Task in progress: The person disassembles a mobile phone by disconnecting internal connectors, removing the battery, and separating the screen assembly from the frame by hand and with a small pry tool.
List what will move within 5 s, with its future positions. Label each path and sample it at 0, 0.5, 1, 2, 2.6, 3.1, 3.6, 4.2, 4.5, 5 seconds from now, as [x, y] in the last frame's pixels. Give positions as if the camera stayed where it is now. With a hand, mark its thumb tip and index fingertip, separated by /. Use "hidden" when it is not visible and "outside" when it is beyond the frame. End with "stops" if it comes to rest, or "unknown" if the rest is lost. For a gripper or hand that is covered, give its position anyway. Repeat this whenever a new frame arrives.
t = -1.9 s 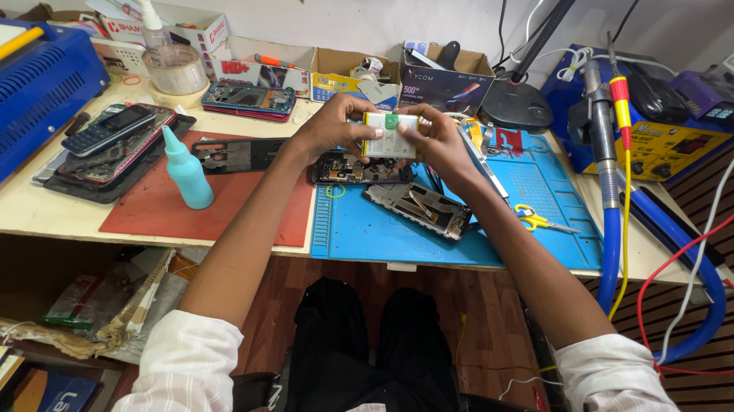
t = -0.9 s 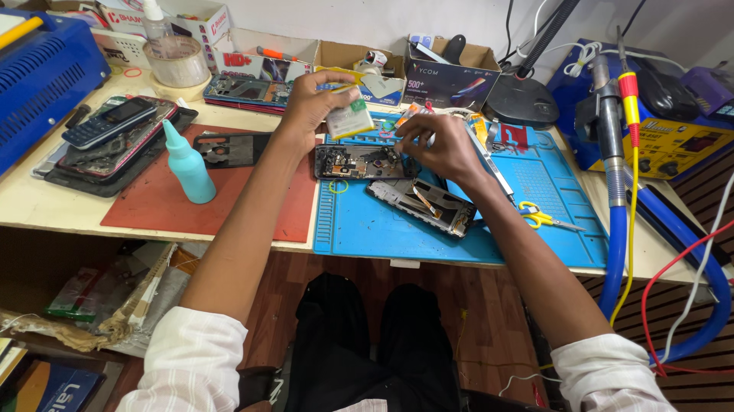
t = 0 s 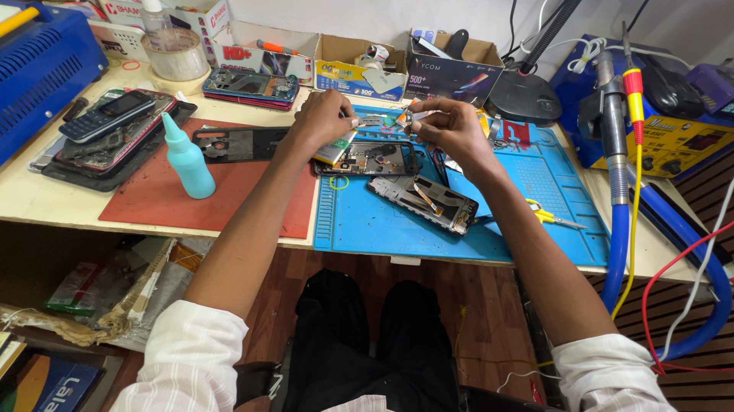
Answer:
phone screen assembly with grey metal frame: [423, 203] [423, 203] [423, 203] [423, 203] [423, 203] [431, 205] [432, 198] [440, 197] [452, 188] [458, 174]
small black speaker module: [409, 122] [383, 152] [383, 155] [383, 155] hidden hidden hidden hidden hidden hidden
small charging circuit board: hidden hidden [402, 162] [400, 160] [438, 104] [444, 103] [450, 103] [450, 102] [457, 102] [461, 92]
left hand: [355, 123]/[352, 119] [363, 119]/[362, 114] [364, 115]/[364, 111] [369, 114]/[369, 111] [421, 137]/[419, 133] [440, 223]/[455, 186] [448, 209]/[456, 180] [464, 187]/[467, 184] [471, 177]/[479, 173] [455, 141]/[467, 121]
right hand: [414, 127]/[412, 112] [410, 144]/[400, 135] [396, 169]/[393, 161] [398, 167]/[395, 160] [443, 97]/[440, 94] [445, 99]/[443, 93] [451, 99]/[454, 89] [453, 98]/[456, 87] [458, 96]/[460, 87] [467, 91]/[472, 80]

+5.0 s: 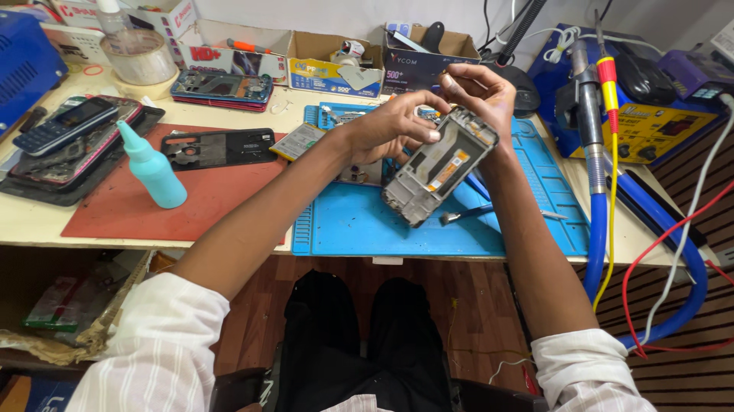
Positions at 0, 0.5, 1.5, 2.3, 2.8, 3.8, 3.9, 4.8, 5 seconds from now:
phone screen assembly with grey metal frame: [440, 167] [399, 155] [401, 154] [399, 156] [398, 156] [410, 160] [410, 160] stops
small charging circuit board: [440, 84] [425, 90] [395, 102] [400, 104] [397, 105] [401, 107] [401, 108] stops
left hand: [436, 134]/[448, 114] [383, 118]/[384, 98] [388, 118]/[395, 94] [397, 103]/[402, 108] [394, 103]/[397, 110] [386, 105]/[404, 104] [387, 101]/[402, 106] [392, 109]/[407, 101] [394, 110]/[406, 99]
right hand: [447, 82]/[451, 71] [427, 88]/[431, 83] [407, 112]/[409, 100] [411, 106]/[408, 97] [399, 119]/[402, 100] [402, 114]/[407, 91] [400, 112]/[411, 91] [414, 97]/[413, 87] [411, 104]/[414, 88]

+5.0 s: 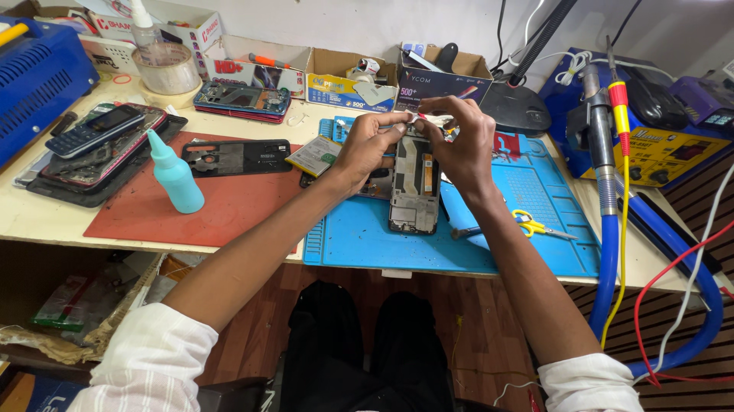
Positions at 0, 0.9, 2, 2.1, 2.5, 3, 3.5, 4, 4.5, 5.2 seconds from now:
phone screen assembly with grey metal frame: [415, 181] [407, 182] [406, 186] [406, 187] [407, 186] [395, 168] [358, 139] [351, 137] [353, 138] [356, 140]
small black speaker module: hidden hidden hidden hidden hidden hidden [375, 172] [371, 173] [374, 173] [380, 150]
left hand: [405, 127]/[416, 116] [400, 122]/[390, 112] [399, 129]/[395, 125] [397, 130]/[394, 125] [396, 124]/[393, 118] [388, 113]/[380, 103] [358, 88]/[344, 94] [350, 89]/[342, 90] [354, 90]/[346, 90] [356, 94]/[348, 90]
right hand: [421, 122]/[424, 107] [411, 132]/[414, 116] [411, 131]/[411, 121] [411, 131]/[409, 121] [411, 129]/[412, 118] [425, 110]/[416, 102] [412, 130]/[420, 121] [385, 183]/[380, 165] [387, 173]/[384, 164] [399, 141]/[401, 142]

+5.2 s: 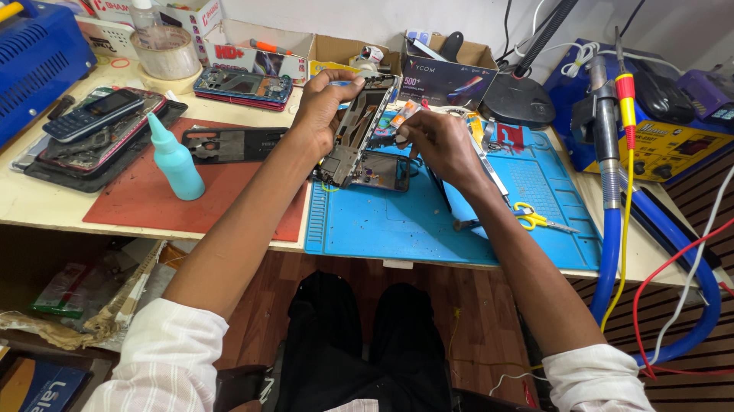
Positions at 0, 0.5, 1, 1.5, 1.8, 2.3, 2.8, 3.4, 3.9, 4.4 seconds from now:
phone screen assembly with grey metal frame: [359, 130] [340, 142] [344, 153] [348, 159] stops
black tweezers: [439, 187] [439, 187] [439, 187] [440, 191] [442, 177] [439, 132] [456, 107] [453, 100] [454, 99] [448, 102]
small black speaker module: [383, 141] [386, 134] [397, 119] [387, 121] [388, 122] [397, 129] stops
left hand: [360, 82]/[352, 78] [366, 84]/[373, 93] [388, 111]/[386, 117] [385, 115]/[387, 124] [386, 119]/[386, 128] [388, 120]/[389, 128] [389, 118]/[391, 127] stops
right hand: [403, 131]/[405, 132] [406, 132]/[399, 126] [416, 120]/[415, 114] [429, 177]/[441, 154] [430, 161]/[435, 149] [445, 113]/[429, 103] [447, 113]/[446, 72] [436, 105]/[435, 99] [431, 107]/[432, 101] [428, 111]/[430, 106]

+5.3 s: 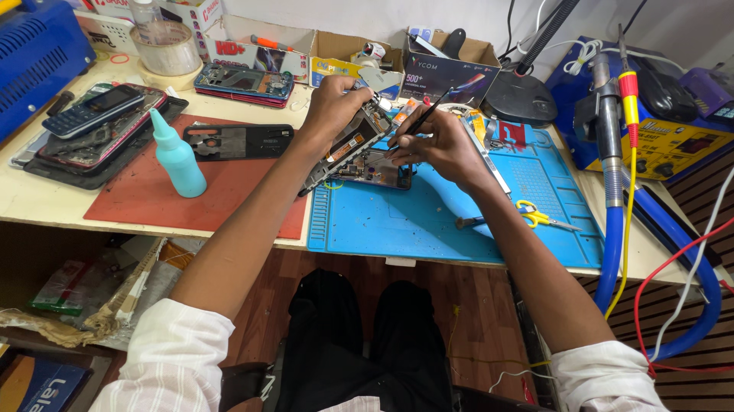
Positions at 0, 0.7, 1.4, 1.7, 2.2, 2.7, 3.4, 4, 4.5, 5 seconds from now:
phone screen assembly with grey metal frame: [350, 144] [350, 145] [359, 156] [362, 160] [366, 158] [374, 160] [357, 119] [347, 121] [331, 124] [320, 117]
black tweezers: [421, 119] [443, 96] [443, 107] [412, 156] [412, 156] [412, 156] [412, 156] [412, 156] hidden hidden
small black speaker module: [378, 105] [381, 103] [413, 113] [416, 110] [440, 152] [424, 171] [425, 196] stops
left hand: [369, 92]/[370, 99] [378, 94]/[381, 99] [400, 106]/[404, 111] [405, 112]/[407, 121] [392, 114]/[397, 104] [391, 120]/[394, 91] [357, 72]/[359, 66] [343, 59]/[373, 62] [335, 59]/[361, 72] [336, 53]/[353, 68]
right hand: [401, 141]/[401, 131] [431, 104]/[429, 94] [432, 101]/[422, 100] [434, 110]/[428, 106] [447, 136]/[431, 126] [429, 151]/[422, 139] [420, 149]/[405, 142] [400, 193]/[387, 145] [410, 197]/[392, 142] [384, 175]/[370, 148]

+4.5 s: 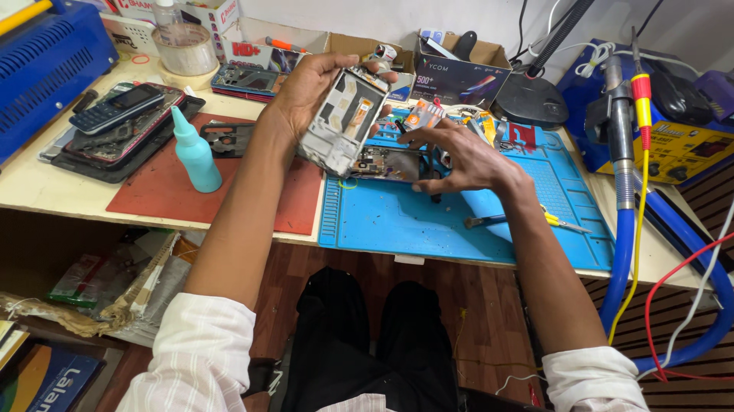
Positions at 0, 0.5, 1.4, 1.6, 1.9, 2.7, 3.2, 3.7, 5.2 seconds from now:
small black speaker module: [436, 196] [436, 196] [436, 196] [436, 196] [436, 196] [436, 196] [436, 196] [436, 196] [456, 170]
phone motherboard with copper shields: [367, 164] [367, 164] [371, 164] [371, 164] [374, 162] [408, 125] [398, 138] [421, 143] [387, 169]
left hand: [351, 57]/[375, 70] [351, 52]/[367, 66] [350, 34]/[379, 71] [353, 34]/[382, 73] [355, 36]/[382, 72] [354, 34]/[377, 66] [360, 40]/[380, 71] [366, 46]/[384, 76] [354, 42]/[396, 76]
right hand: [420, 195]/[403, 140] [395, 173]/[382, 146] [385, 180]/[369, 153] [386, 180]/[372, 150] [386, 176]/[375, 150] [423, 113]/[420, 110] [411, 123]/[404, 121] [411, 135]/[408, 123] [467, 158]/[450, 158]

